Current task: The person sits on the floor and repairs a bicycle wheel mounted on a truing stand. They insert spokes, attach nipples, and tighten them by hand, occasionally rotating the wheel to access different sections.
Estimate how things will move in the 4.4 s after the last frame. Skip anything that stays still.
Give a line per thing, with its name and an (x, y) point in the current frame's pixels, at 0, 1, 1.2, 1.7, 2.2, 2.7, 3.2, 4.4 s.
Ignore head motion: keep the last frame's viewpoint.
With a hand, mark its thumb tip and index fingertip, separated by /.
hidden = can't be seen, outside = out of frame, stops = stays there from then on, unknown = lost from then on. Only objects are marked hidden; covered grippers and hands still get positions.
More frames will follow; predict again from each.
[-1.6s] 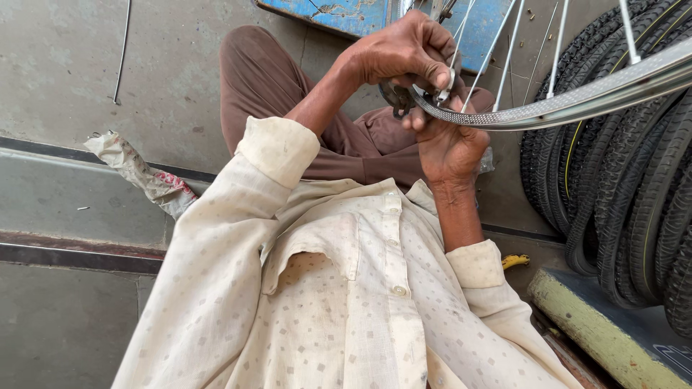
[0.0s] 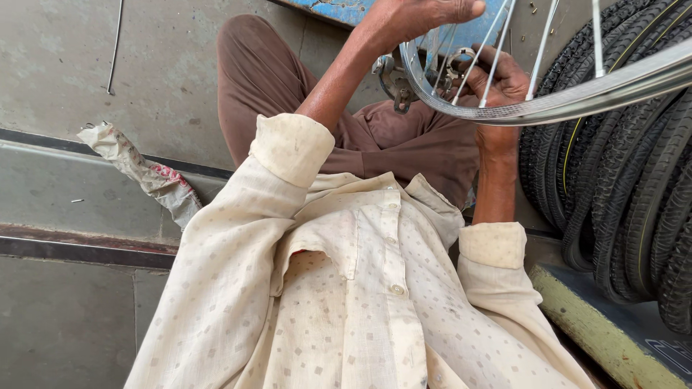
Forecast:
silver spoked bicycle wheel: (535, 65) (541, 65) (545, 62) (548, 57) (548, 55) (547, 55) (551, 54) (556, 37)
small round metal spoke wrench: (462, 62) (433, 70) (430, 71) (431, 74) (428, 72) (431, 72) (434, 80) (443, 65)
left hand: (485, 10)/(469, 6) (441, 51)/(437, 42) (448, 52)/(441, 44) (459, 53)/(436, 48) (458, 53)/(445, 39) (459, 48)/(436, 46) (464, 56)/(444, 51) (430, 103)/(427, 49)
right hand: (469, 66)/(474, 46) (439, 68)/(446, 56) (448, 72)/(439, 62) (449, 78)/(435, 63) (455, 76)/(436, 70) (453, 75)/(440, 60) (454, 76)/(441, 61) (463, 56)/(450, 47)

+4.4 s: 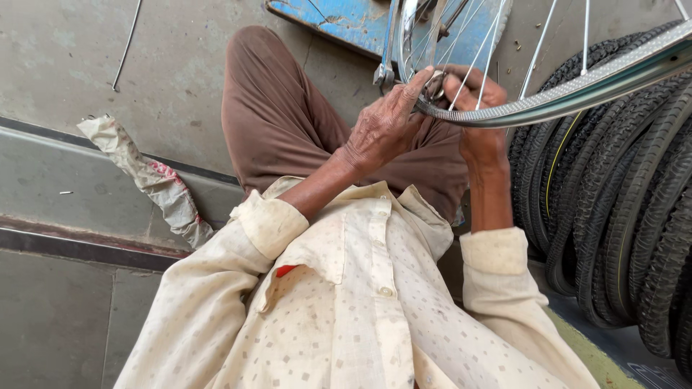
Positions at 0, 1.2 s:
silver spoked bicycle wheel: (535, 65) (506, 65)
left hand: (421, 119)/(420, 68) (409, 109)/(403, 53)

